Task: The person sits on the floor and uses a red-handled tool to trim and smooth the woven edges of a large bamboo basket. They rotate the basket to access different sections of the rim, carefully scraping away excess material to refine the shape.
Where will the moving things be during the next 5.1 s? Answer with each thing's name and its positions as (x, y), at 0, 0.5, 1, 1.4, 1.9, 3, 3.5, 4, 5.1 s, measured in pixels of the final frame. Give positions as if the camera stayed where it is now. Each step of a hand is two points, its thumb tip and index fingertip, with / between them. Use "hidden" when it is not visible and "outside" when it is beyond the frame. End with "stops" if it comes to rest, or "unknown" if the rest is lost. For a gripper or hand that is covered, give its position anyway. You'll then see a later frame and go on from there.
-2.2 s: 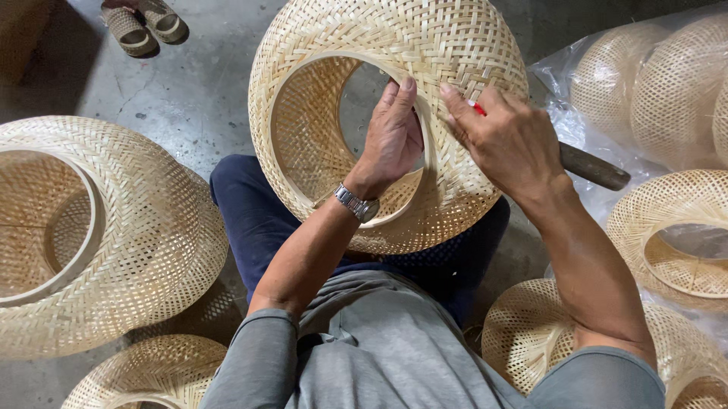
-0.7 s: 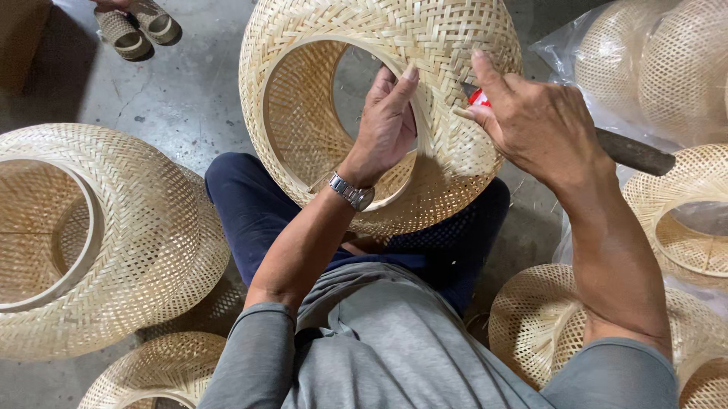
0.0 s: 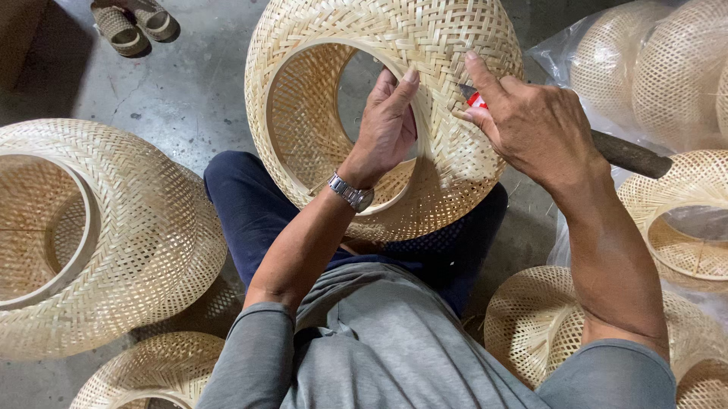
large woven bamboo basket: (382, 106) (383, 109) (383, 110) (379, 107) (377, 106) (384, 91) (378, 122) (370, 128) (378, 104)
knife with red piece and dark handle: (564, 132) (559, 130) (569, 130) (572, 127) (575, 127) (557, 132) (512, 173) (520, 209) (519, 166)
left hand: (407, 73)/(419, 59) (406, 77)/(419, 59) (402, 79)/(414, 66) (407, 78)/(421, 60) (406, 77)/(420, 61) (416, 153)/(422, 142) (339, 116)/(361, 122) (283, 94)/(344, 101) (384, 76)/(400, 61)
right hand: (466, 121)/(472, 61) (459, 121)/(457, 86) (479, 121)/(481, 69) (462, 126)/(471, 64) (461, 125)/(452, 88) (560, 79)/(538, 73) (458, 165)/(470, 113) (482, 200)/(489, 155) (442, 153)/(462, 90)

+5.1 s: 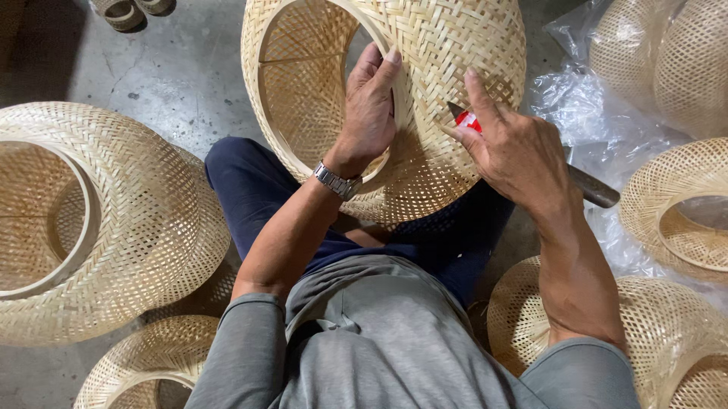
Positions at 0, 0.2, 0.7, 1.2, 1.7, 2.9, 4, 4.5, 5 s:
large woven bamboo basket: (383, 85) (385, 87) (385, 92) (386, 94) (395, 91) (389, 106) (397, 111) (396, 111) (379, 100)
knife with red piece and dark handle: (532, 155) (531, 155) (539, 148) (554, 134) (549, 128) hidden (530, 150) (544, 135) (471, 180)
left hand: (390, 55)/(407, 39) (390, 56)/(408, 41) (388, 63)/(406, 44) (388, 66)/(407, 51) (384, 97)/(401, 79) (357, 60)/(361, 85) (395, 76)/(402, 73) (398, 76)/(401, 77) (396, 75)/(396, 62)
right hand: (450, 139)/(473, 71) (450, 134)/(471, 71) (456, 136)/(449, 100) (515, 96)/(534, 59) (559, 71)/(529, 65) (519, 111)/(519, 86) (446, 146)/(434, 107) (494, 92)/(495, 67) (446, 135)/(463, 91)

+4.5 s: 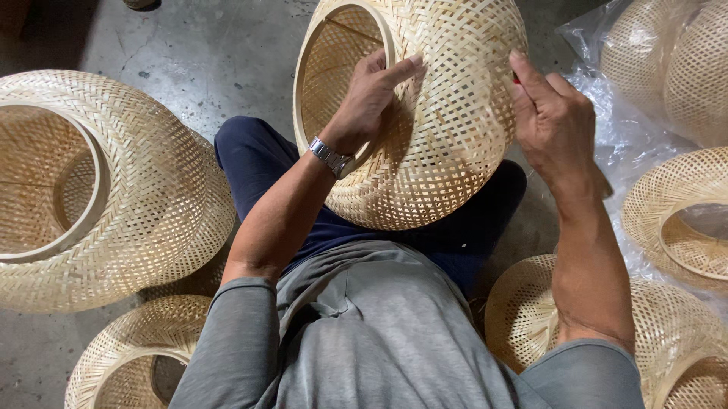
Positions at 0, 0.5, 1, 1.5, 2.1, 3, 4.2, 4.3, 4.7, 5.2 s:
large woven bamboo basket: (409, 100) (392, 88) (383, 85) (385, 86) (400, 93) (417, 104) (422, 104) (422, 104) (424, 104) (432, 94)
knife with red piece and dark handle: (560, 131) (482, 172) (473, 169) (473, 166) (545, 155) (567, 142) (577, 149) (580, 149) (561, 153) (555, 153)
left hand: (413, 63)/(416, 65) (412, 62)/(412, 49) (416, 67)/(408, 52) (417, 70)/(408, 59) (414, 63)/(416, 51) (431, 73)/(437, 70) (438, 88)/(443, 79) (440, 88)/(443, 81) (439, 87)/(443, 82) (438, 95)/(445, 80)
right hand: (511, 84)/(513, 59) (459, 125)/(480, 82) (454, 112)/(484, 73) (456, 110)/(469, 80) (491, 133)/(502, 82) (475, 144)/(473, 88) (471, 160)/(460, 117) (471, 161)/(455, 121) (464, 159)/(449, 135) (575, 80)/(552, 106)

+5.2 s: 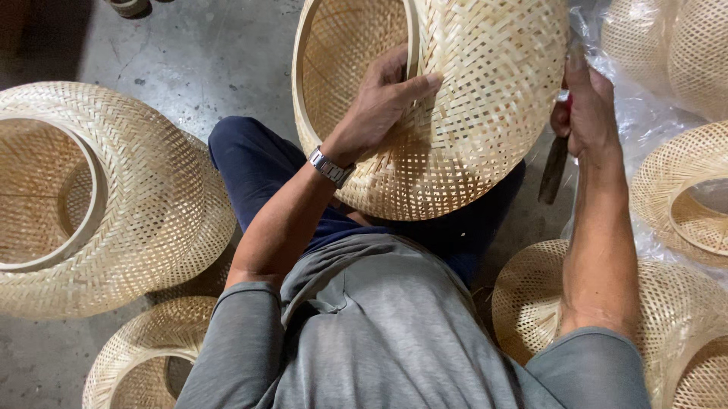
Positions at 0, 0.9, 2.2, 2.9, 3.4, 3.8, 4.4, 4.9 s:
large woven bamboo basket: (429, 80) (416, 75) (419, 83) (419, 85) (413, 87) (415, 87) (413, 85) (421, 58)
knife with red piece and dark handle: (560, 134) (581, 126) (591, 114) (587, 114) (600, 119) (579, 124) (569, 122) (564, 122)
left hand: (433, 79)/(441, 63) (421, 55)/(434, 42) (436, 78)/(443, 68) (436, 85)/(441, 76) (426, 80)/(422, 88) (432, 80)/(436, 84) (429, 82)/(426, 89) (420, 109)/(427, 85)
right hand: (579, 56)/(556, 85) (481, 117)/(485, 56) (480, 117)/(471, 70) (473, 129)/(453, 99) (495, 116)/(481, 90) (467, 129)/(460, 74) (482, 105)/(469, 74) (595, 47)/(546, 71)

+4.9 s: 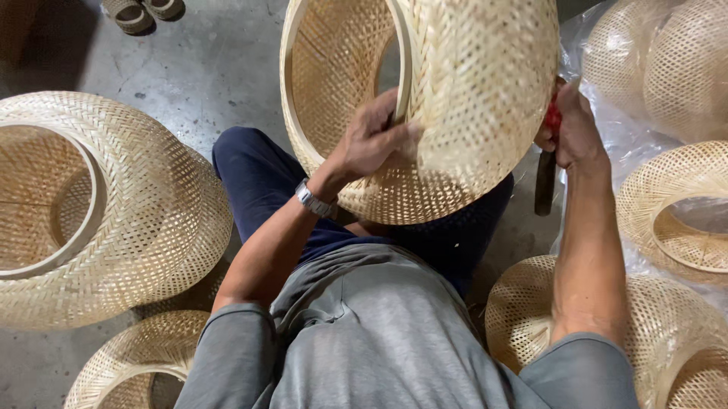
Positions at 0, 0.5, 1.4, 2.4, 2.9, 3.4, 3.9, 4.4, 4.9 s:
large woven bamboo basket: (420, 82) (401, 97) (377, 90) (378, 96) (355, 73) (376, 84) (401, 76) (408, 117) (440, 78)
knife with red piece and dark handle: (549, 143) (524, 161) (478, 232) (458, 239) (456, 238) (492, 205) (513, 165) (507, 182) (490, 200)
left hand: (419, 127)/(425, 106) (332, 93)/(364, 99) (350, 47)/(384, 65) (347, 47)/(360, 64) (342, 30)/(355, 37) (348, 37)/(366, 32) (365, 62)/(384, 57) (375, 141)/(385, 150) (371, 111)/(395, 109)
right hand: (575, 77)/(532, 97) (493, 143)/(500, 96) (478, 183)/(466, 185) (464, 189)/(452, 193) (474, 188)/(449, 193) (505, 155)/(481, 154) (549, 108)/(509, 112) (532, 125)/(498, 114) (523, 124)/(524, 111)

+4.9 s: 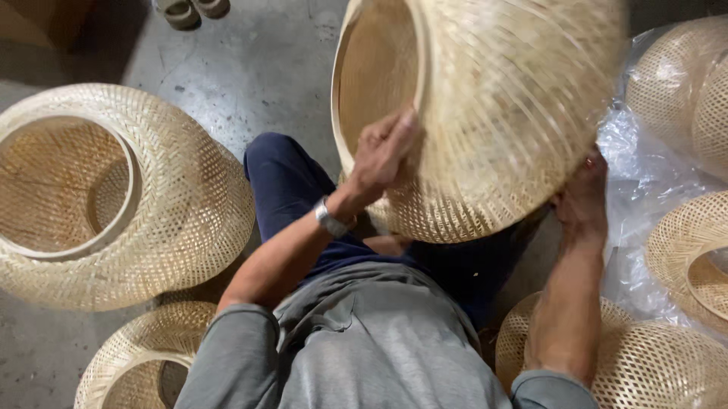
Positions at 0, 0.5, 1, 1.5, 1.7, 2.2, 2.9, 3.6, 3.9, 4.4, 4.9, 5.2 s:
large woven bamboo basket: (475, 91) (418, 83) (407, 74) (442, 48) (425, 72) (411, 92) (425, 63) (439, 46) (440, 58) (437, 49) (455, 44) (456, 47)
knife with red piece and dark handle: (515, 217) (499, 231) (474, 242) (527, 189) (504, 201) (492, 219) (488, 214) (451, 229) (440, 228) (430, 229) stops
left hand: (404, 121)/(427, 119) (369, 36)/(375, 67) (358, 45)/(377, 68) (352, 43)/(388, 51) (350, 39)/(376, 61) (397, 96)/(392, 117) (437, 157)/(409, 125) (454, 194)/(426, 171) (463, 207)/(441, 185) (463, 205)/(442, 180) (467, 196)/(453, 180) (462, 179)/(460, 171)
right hand: (559, 143)/(560, 129) (491, 193)/(493, 180) (474, 195)/(464, 197) (573, 136)/(530, 130) (538, 148)/(507, 155) (510, 168)/(499, 175) (528, 164)/(506, 180) (490, 171)/(466, 159) (474, 175)/(457, 164) (455, 175)/(448, 166) (437, 184)/(444, 162) (442, 179)/(448, 167)

